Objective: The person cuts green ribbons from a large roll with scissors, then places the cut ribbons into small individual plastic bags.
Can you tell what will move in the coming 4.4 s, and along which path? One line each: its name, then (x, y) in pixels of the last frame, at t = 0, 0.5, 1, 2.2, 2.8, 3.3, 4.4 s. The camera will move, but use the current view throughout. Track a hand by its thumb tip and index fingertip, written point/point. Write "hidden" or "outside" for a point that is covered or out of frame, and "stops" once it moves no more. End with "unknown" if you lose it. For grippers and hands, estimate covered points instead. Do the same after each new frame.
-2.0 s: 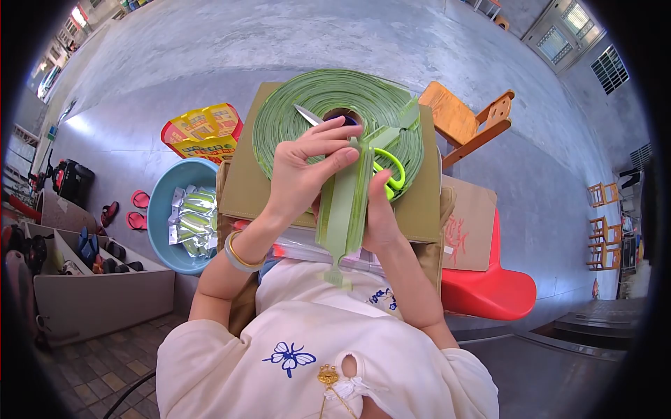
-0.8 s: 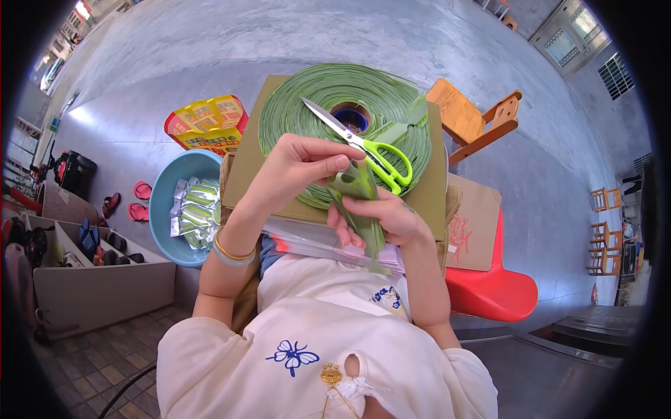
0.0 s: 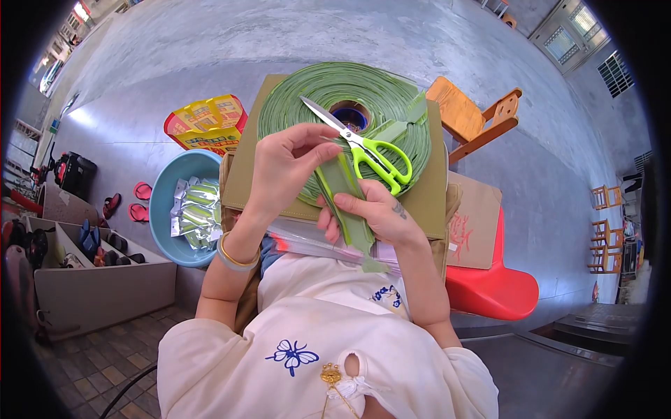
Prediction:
bundle of cut green ribbons: (347, 201) (340, 185) (348, 212) (413, 159) (395, 155) (372, 175) (362, 176)
left hand: (333, 147)/(334, 131) (341, 154)/(335, 124) (352, 167)/(381, 133) (370, 195)/(367, 174) (359, 171)/(365, 145) (344, 153)/(359, 136) (347, 136)/(337, 135)
right hand: (340, 193)/(325, 195) (348, 190)/(352, 153) (345, 212)/(329, 205) (411, 152)/(397, 139) (390, 164)/(369, 159) (367, 178)/(352, 169) (360, 188)/(347, 185)

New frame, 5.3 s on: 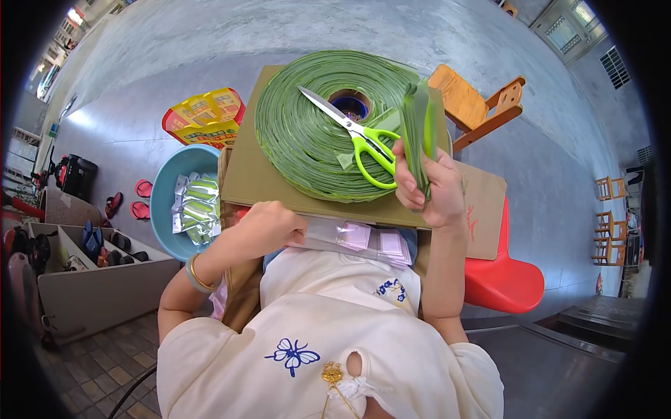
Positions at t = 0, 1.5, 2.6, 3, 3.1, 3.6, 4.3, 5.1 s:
bundle of cut green ribbons: (418, 138) (358, 174) (352, 164) (355, 163) (355, 164) (341, 146) (316, 127) (299, 119)
clear plastic bag with white header: (309, 229) (300, 116) (340, 117) (337, 106) (334, 103) (329, 119) (309, 119) (297, 120)
left hand: (293, 233)/(294, 231) (297, 125)/(301, 98) (324, 174)/(357, 160) (323, 161)/(339, 157) (322, 158)/(335, 155) (319, 168)/(347, 153) (322, 156)/(334, 129) (302, 139)/(279, 106)
right hand: (421, 144)/(393, 152) (363, 173)/(348, 195) (344, 166)/(335, 179) (344, 167)/(340, 173) (347, 168)/(341, 174) (350, 163)/(332, 180) (343, 167)/(341, 146) (312, 199)/(321, 152)

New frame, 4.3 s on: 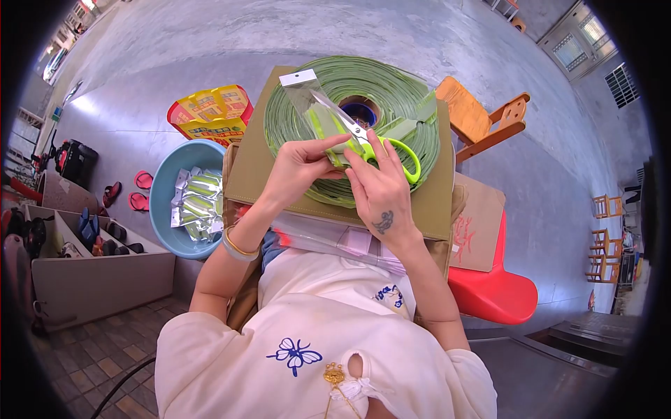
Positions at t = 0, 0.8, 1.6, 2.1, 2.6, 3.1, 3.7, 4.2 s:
bundle of cut green ribbons: (328, 131) (312, 122) (329, 128) (250, 97) (236, 108) (242, 103) (262, 115) (261, 122)
clear plastic bag with white header: (322, 123) (310, 122) (332, 125) (251, 95) (236, 108) (242, 103) (262, 115) (261, 122)
small wooden chair: (480, 120) (480, 120) (480, 120) (480, 120) (479, 101) (441, 78) (413, 59) (413, 59)
olive cardboard board: (248, 173) (248, 173) (248, 173) (248, 173) (248, 173) (248, 173) (258, 183) (261, 186)
left hand: (331, 160)/(345, 134) (314, 142)/(291, 108) (319, 144)/(316, 125) (238, 96)/(246, 99) (227, 109)/(231, 116) (232, 104)/(240, 104) (250, 115)/(256, 116) (251, 119)/(258, 119)
right hand: (352, 173)/(352, 152) (320, 202)/(332, 156) (457, 121)/(460, 108) (521, 156)/(523, 174) (515, 119)/(515, 120) (467, 103)/(467, 102) (452, 107)/(453, 113) (452, 122)/(447, 117)

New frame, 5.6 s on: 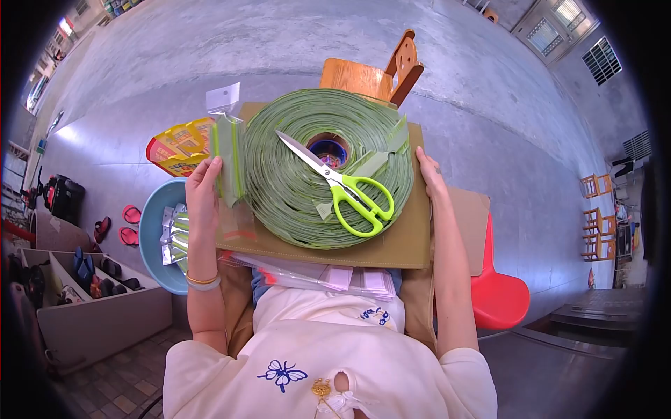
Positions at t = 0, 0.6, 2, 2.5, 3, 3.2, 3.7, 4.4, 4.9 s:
bundle of cut green ribbons: (229, 159) (218, 165) (229, 162) (229, 158) (286, 181) (308, 182) (323, 192) (330, 199) (324, 193)
clear plastic bag with white header: (230, 159) (219, 165) (229, 162) (230, 158) (287, 176) (308, 182) (324, 202) (332, 206) (326, 199)
olive cardboard board: (239, 230) (235, 231) (236, 230) (237, 228) (224, 223) stops
left hand: (213, 160)/(221, 159) (209, 164)/(216, 166) (213, 161)/(221, 159) (215, 156)/(222, 154) (268, 178)/(276, 176) (296, 181)/(292, 163) (309, 242)/(320, 225) (339, 262)/(333, 257) (336, 257)/(330, 254)
right hand: (419, 148)/(412, 152) (425, 146)/(417, 151) (422, 153)/(414, 161) (423, 152)/(414, 158) (438, 147)/(435, 140) (385, 187)/(373, 184) (337, 200)/(335, 196) (355, 274)/(357, 260) (349, 266)/(359, 261)

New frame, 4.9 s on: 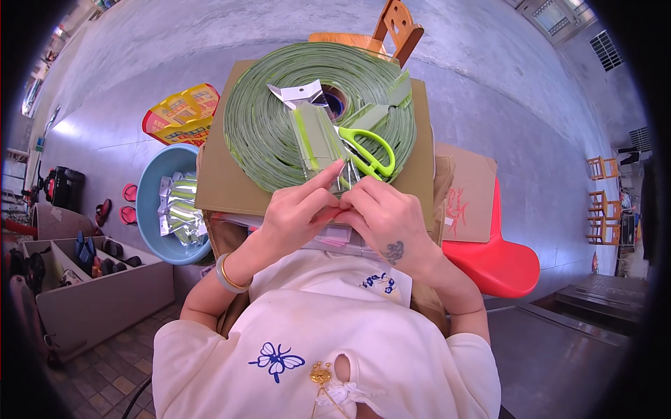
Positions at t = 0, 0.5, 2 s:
left hand: (332, 208)/(324, 203) (330, 204)/(321, 200) (313, 199)/(315, 195)
right hand: (345, 216)/(356, 210) (348, 220)/(357, 215) (339, 202)/(342, 192)

